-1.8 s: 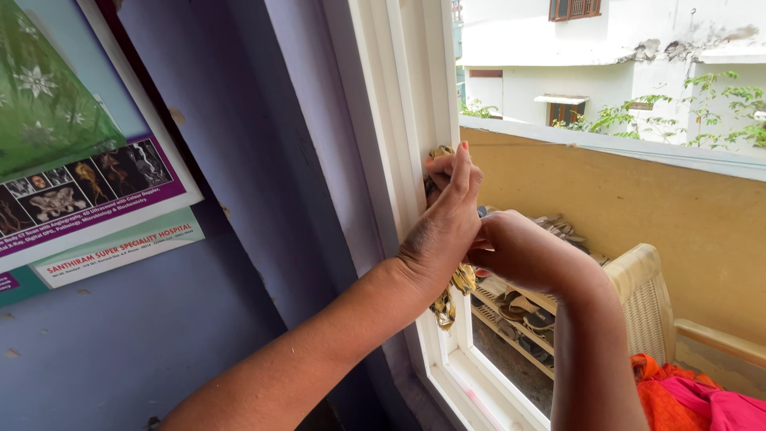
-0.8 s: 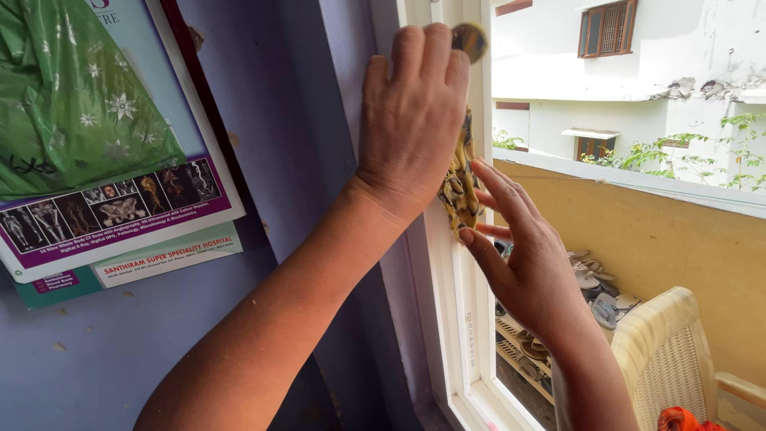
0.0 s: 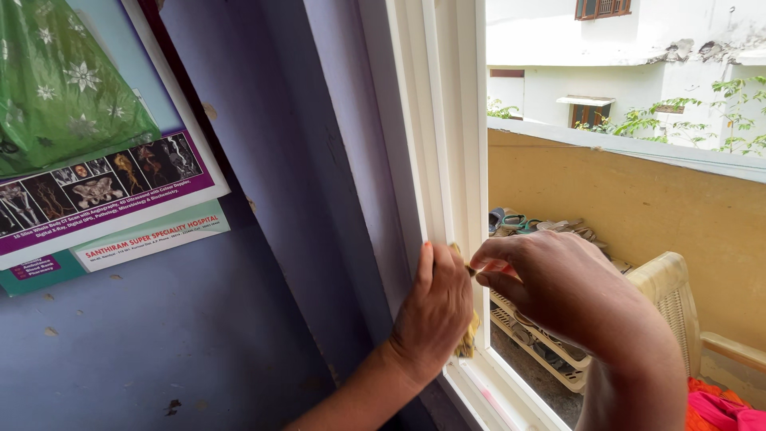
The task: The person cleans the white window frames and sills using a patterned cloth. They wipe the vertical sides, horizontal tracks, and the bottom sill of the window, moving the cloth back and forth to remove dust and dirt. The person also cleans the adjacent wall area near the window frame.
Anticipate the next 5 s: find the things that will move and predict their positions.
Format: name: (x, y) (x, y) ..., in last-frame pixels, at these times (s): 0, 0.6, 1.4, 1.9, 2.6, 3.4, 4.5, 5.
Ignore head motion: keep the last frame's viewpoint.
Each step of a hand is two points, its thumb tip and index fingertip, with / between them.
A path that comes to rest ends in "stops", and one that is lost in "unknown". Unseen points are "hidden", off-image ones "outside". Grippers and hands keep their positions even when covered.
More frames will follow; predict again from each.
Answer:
yellow and black patterned cloth: (470, 323) (432, 295) (460, 240) (461, 247) (442, 286) (443, 326) (443, 299) (449, 358)
left hand: (448, 280)/(442, 251) (396, 280)/(387, 261) (464, 285)/(461, 258) (454, 304)/(458, 277) (396, 299)/(397, 293) (413, 323)/(422, 315) (441, 338)/(439, 303) (451, 391)/(450, 360)
right hand: (481, 281)/(475, 265) (459, 303)/(460, 281) (476, 222)/(476, 208) (473, 235)/(467, 211) (474, 258)/(464, 245) (458, 291)/(459, 291) (465, 281)/(451, 275) (479, 369)/(483, 373)

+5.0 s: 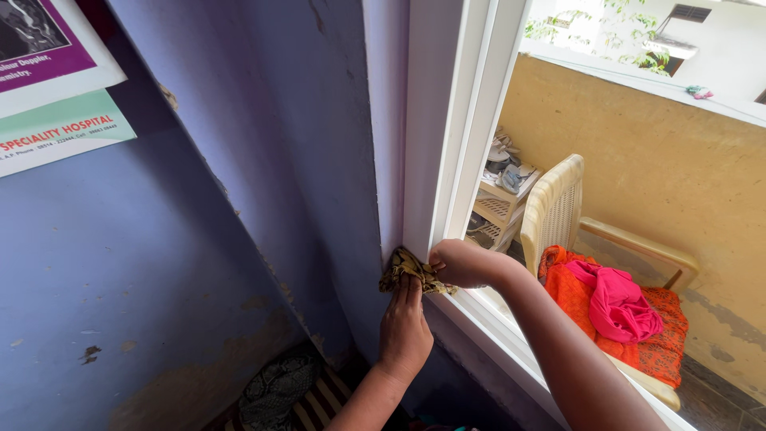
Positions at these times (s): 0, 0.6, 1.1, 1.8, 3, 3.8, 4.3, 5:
yellow and black patterned cloth: (410, 271) (456, 162) (440, 211) (433, 266) (440, 307) (569, 366) (538, 295) (577, 360)
left hand: (418, 302)/(414, 272) (443, 272)/(441, 244) (428, 261)/(427, 256) (424, 287)/(424, 292) (446, 337)/(450, 335) (522, 316)/(534, 313) (431, 226)/(436, 203) (455, 217)/(463, 190)
right hand: (440, 277)/(443, 280) (491, 144)/(487, 100) (460, 214)/(465, 164) (471, 261)/(453, 258) (440, 294)/(438, 274) (617, 412)/(621, 398) (459, 257)/(460, 241) (583, 361)/(587, 357)

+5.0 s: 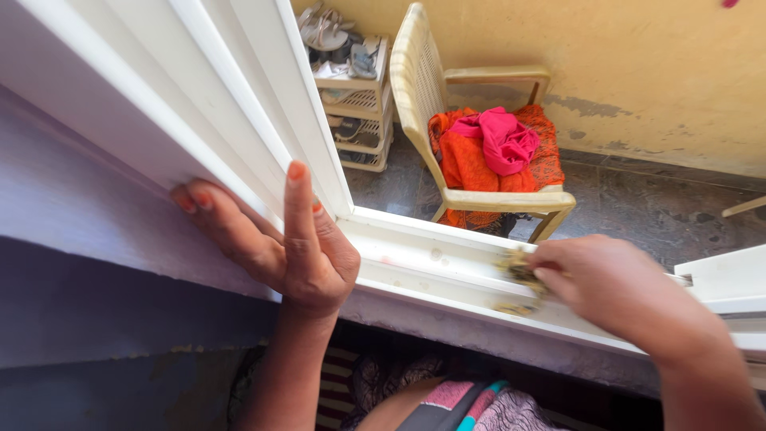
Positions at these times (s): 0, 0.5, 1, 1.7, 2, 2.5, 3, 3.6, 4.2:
yellow and black patterned cloth: (522, 273) (460, 228) (466, 250) (549, 287) (493, 244) (444, 237) (595, 251) (590, 236) (365, 200)
left hand: (311, 210)/(297, 167) (319, 240)/(289, 176) (335, 211)/(333, 184) (400, 282)/(396, 235) (384, 296)/(375, 237) (410, 256)/(400, 227) (418, 252)/(403, 239) (410, 254)/(394, 245) (403, 254)/(396, 242)
right hand: (529, 273)/(528, 263) (467, 241)/(463, 227) (364, 278)/(344, 267) (575, 289)/(558, 261) (378, 232)/(353, 214) (448, 266)/(460, 248) (602, 267)/(605, 264) (596, 237)/(601, 225) (369, 212)/(362, 194)

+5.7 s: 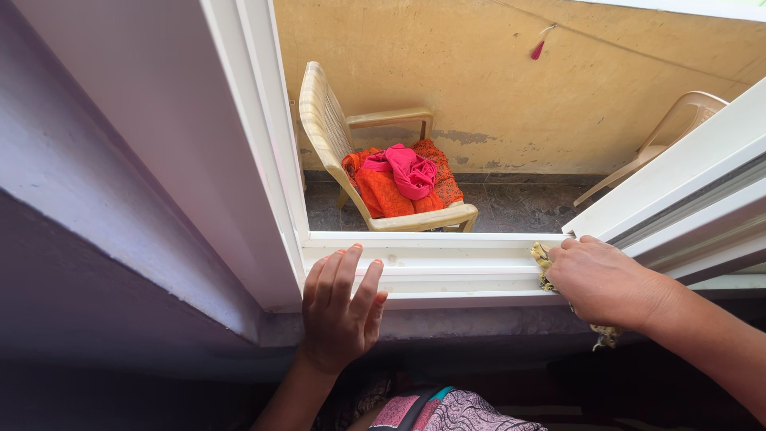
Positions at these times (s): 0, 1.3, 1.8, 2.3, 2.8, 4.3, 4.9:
yellow and black patterned cloth: (546, 266) (403, 224) (437, 264) (504, 262) (383, 264) (476, 267) (522, 251)
left hand: (382, 293)/(375, 263) (415, 366)/(383, 325) (501, 274)/(488, 256) (574, 278)/(569, 270) (378, 253)/(353, 266) (444, 273)/(448, 256) (484, 257)/(488, 225)
right hand: (581, 289)/(569, 288) (437, 206)/(425, 190) (545, 328)/(540, 299) (538, 332)/(542, 309) (550, 331)/(551, 309) (554, 327)/(560, 301) (564, 266)/(577, 247)

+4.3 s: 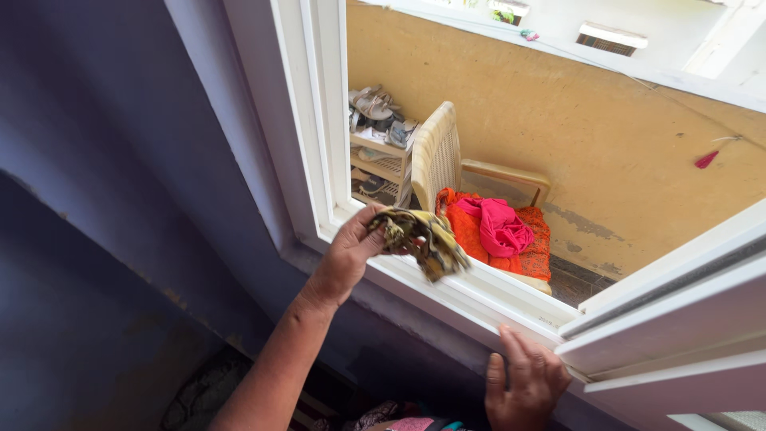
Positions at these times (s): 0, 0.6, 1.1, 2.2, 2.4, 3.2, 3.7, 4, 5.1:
yellow and black patterned cloth: (421, 237) (469, 246) (489, 281) (353, 202) (365, 206) outside outside (318, 96) (341, 236)
left hand: (391, 225)/(403, 218) (430, 232)/(444, 207) (322, 191)/(313, 167) (299, 221)/(317, 162) (295, 221)/(318, 160) (319, 216)/(319, 176) (328, 220)/(322, 182) (303, 249)/(275, 187) (343, 250)/(332, 237)
right hand: (494, 349)/(507, 325) (508, 282)/(525, 269) (489, 313)/(510, 340) (322, 234)/(324, 230) (373, 209)/(375, 202) outside outside (305, 144)/(311, 127) (355, 238)/(345, 245)

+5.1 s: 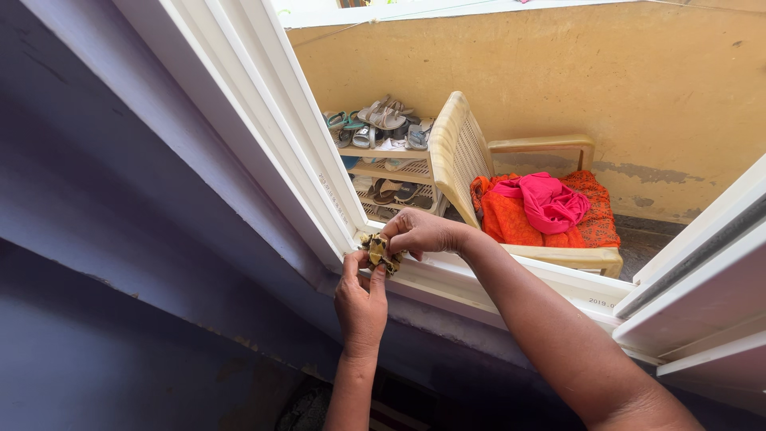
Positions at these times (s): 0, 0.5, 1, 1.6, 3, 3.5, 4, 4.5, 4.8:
yellow and black patterned cloth: (378, 251) (312, 221) (354, 246) (385, 265) (388, 265) (368, 259) (458, 280) (359, 281) (353, 198)
left hand: (382, 263)/(370, 253) (300, 221)/(287, 216) (368, 272)/(366, 263) (376, 260)/(383, 259) (357, 262)/(327, 236) (359, 273)/(338, 236) (352, 283)/(342, 241) stops
right hand: (392, 250)/(385, 258) (403, 211)/(391, 210) (401, 218)/(391, 220) (394, 223)/(387, 227) (372, 239)/(358, 236) (370, 239)/(354, 233) (458, 240)/(463, 241) (353, 263)/(345, 247) (386, 163)/(381, 149)

